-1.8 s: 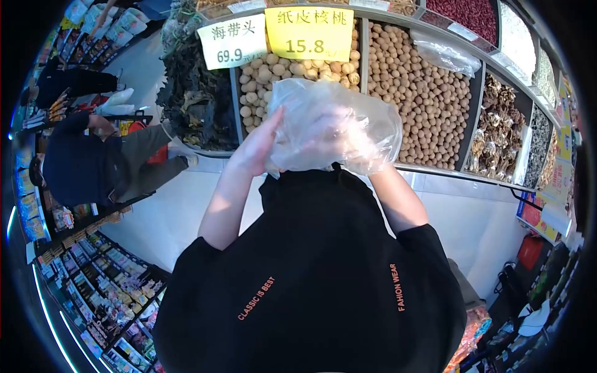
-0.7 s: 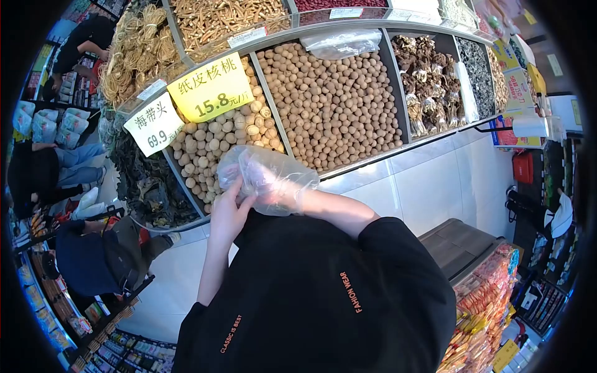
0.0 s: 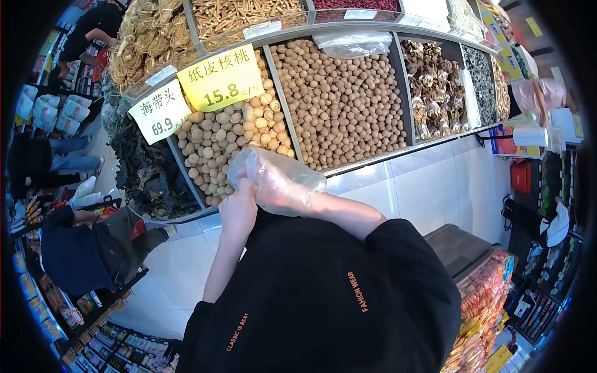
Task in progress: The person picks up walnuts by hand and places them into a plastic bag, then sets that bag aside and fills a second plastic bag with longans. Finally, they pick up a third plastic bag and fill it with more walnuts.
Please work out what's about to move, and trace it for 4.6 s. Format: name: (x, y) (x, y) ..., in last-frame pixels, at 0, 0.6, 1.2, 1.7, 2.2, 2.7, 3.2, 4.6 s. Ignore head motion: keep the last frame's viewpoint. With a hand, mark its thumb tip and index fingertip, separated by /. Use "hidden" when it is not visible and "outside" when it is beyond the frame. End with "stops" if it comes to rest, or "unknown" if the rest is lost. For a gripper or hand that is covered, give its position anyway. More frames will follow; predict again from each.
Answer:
clear plastic bag: (275, 181) (277, 181) (261, 183) (238, 186) (247, 199) (239, 207) (207, 180) (224, 182)
walnut: hidden (255, 177) (240, 180) (216, 174) (229, 193) (255, 193) (283, 192) hidden
left hand: (251, 189)/(247, 190) (239, 174)/(240, 173) (218, 169)/(220, 170) (208, 167)/(206, 168) (213, 177)/(211, 178) (210, 181)/(210, 180) (145, 180)/(148, 175) (171, 159)/(180, 147)
right hand: (255, 154)/(241, 166) (257, 164)/(246, 162) (244, 177)/(236, 172) (226, 163)/(220, 159) (237, 178)/(232, 174) (220, 184)/(218, 179) (288, 181)/(279, 194) (274, 181)/(259, 169)

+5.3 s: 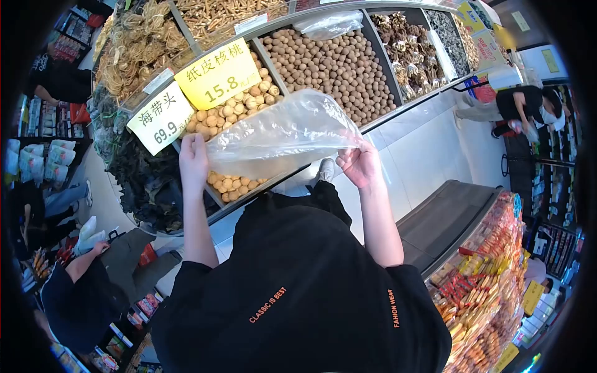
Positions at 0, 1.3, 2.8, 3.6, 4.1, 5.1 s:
clear plastic bag: (285, 135) (360, 120) (263, 129) (272, 160) (253, 145) (251, 159)
left hand: (200, 136)/(202, 138) (325, 144)/(318, 152) (238, 154)/(239, 152) (247, 164)/(238, 141) (243, 156)/(242, 140) (207, 185)/(243, 147)
right hand: (354, 137)/(343, 132) (387, 84)/(369, 79) (294, 109)/(287, 112) (286, 149)/(268, 119) (260, 131)/(262, 133) (276, 152)/(276, 147)

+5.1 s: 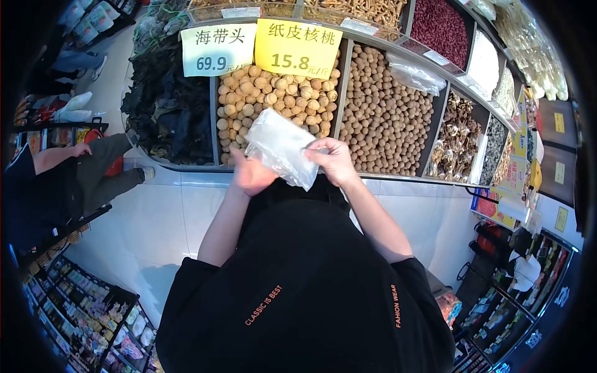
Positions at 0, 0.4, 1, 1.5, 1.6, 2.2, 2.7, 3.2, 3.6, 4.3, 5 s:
clear plastic bag: (282, 147) (290, 143) (310, 133) (318, 128) stops
clear plastic bag: (416, 74) (416, 74) (416, 74) (416, 74) (416, 74) (409, 144) (401, 160) (395, 164) (396, 148) (407, 147) (384, 174)
left hand: (225, 144)/(278, 130) (305, 166)/(282, 131) (303, 136)/(291, 117) (308, 136)/(293, 119) (317, 138)/(303, 125) (426, 174)/(430, 158) (417, 168)/(417, 167) (411, 172)/(413, 171) (421, 179)/(417, 176) (460, 196)/(454, 196) (408, 178)/(403, 171)
right hand: (305, 155)/(308, 150) (308, 156)/(317, 152) (330, 155)/(333, 155) (438, 97)/(426, 101) (440, 86)/(431, 94) (434, 165)/(433, 167) (426, 177)/(426, 155) (424, 175)/(415, 156) (417, 173)/(419, 152) (391, 142)/(389, 141) (383, 175)/(376, 162)

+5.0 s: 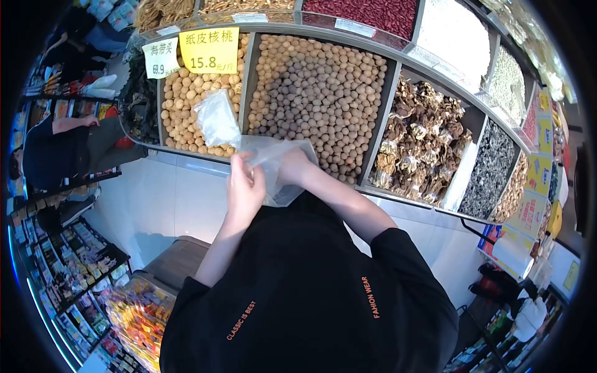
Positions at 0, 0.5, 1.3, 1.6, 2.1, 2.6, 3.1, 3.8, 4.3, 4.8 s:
clear plastic bag: (275, 168) (290, 153) (273, 134) (282, 138) (294, 143) (295, 145) (288, 152) (281, 140) (294, 143) (297, 139)
handful of dried longans: hidden hidden hidden (337, 149) (343, 147) (349, 146) hidden hidden hidden hidden
left hand: (260, 168)/(254, 159) (262, 166)/(276, 157) (242, 136)/(250, 115) (255, 136)/(266, 113) (281, 147)/(290, 123) (293, 152)/(303, 127) (297, 172)/(321, 146) (274, 135)/(277, 105) (280, 138)/(283, 112) (288, 129)/(290, 106)
right hand: (266, 167)/(264, 154) (336, 142)/(331, 136) (315, 155)/(339, 138) (322, 154)/(330, 139) (334, 145)/(336, 140) (363, 136)/(352, 128) (308, 139)/(299, 141) (297, 142)/(292, 138) (318, 102)/(330, 78) (326, 96)/(332, 78)

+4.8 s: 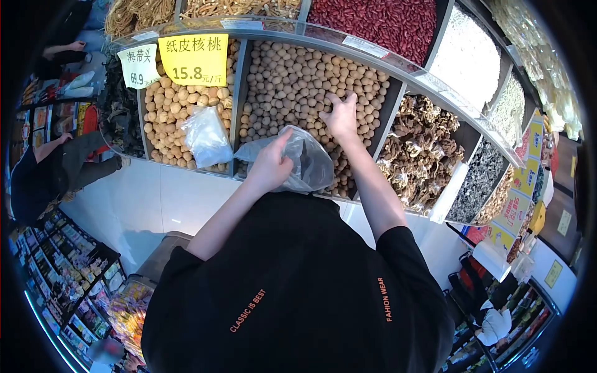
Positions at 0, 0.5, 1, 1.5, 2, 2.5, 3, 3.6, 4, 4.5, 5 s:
clear plastic bag: (293, 160) (291, 160) (290, 158) (274, 178) (273, 178) (278, 187) (277, 188) (281, 185) (282, 178) (274, 180) (270, 176)
handful of dried longans: (339, 101) (345, 109) (338, 159) hidden hidden hidden hidden hidden hidden hidden hidden
handful of dried longans: hidden hidden hidden hidden hidden hidden (317, 134) (321, 140) (334, 171) hidden hidden
left hand: (286, 161)/(288, 133) (283, 155)/(286, 128) (297, 161)/(300, 127) (289, 202)/(312, 171) (265, 187)/(276, 155) (263, 196)/(272, 169) (263, 196)/(272, 169) (267, 195)/(278, 165) (272, 183)/(281, 151) (280, 197)/(300, 168) (271, 197)/(283, 163)
right hand: (323, 113)/(331, 94) (337, 108)/(338, 100) (342, 148)/(340, 140) (273, 168)/(272, 159) (290, 188)/(284, 176) (307, 161)/(306, 136) (309, 148)/(305, 133) (313, 142)/(314, 136) (333, 161)/(335, 155) (293, 168)/(291, 165) (291, 180)/(292, 170)

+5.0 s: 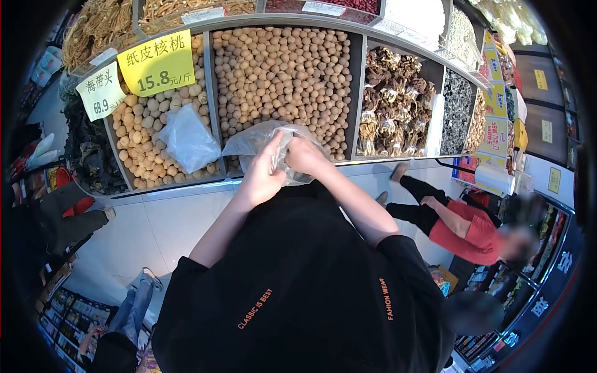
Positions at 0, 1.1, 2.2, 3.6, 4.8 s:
clear plastic bag: (271, 149) (284, 153) (284, 153) (287, 148) (284, 144)
left hand: (278, 171)/(280, 132) (287, 172)/(280, 136) (318, 172)/(310, 134) (281, 169)/(262, 135) (279, 157)/(262, 125)
right hand: (288, 154)/(286, 145) (288, 114)/(281, 111) (289, 139)/(286, 142) (322, 113)/(316, 94) (316, 105)/(315, 95)

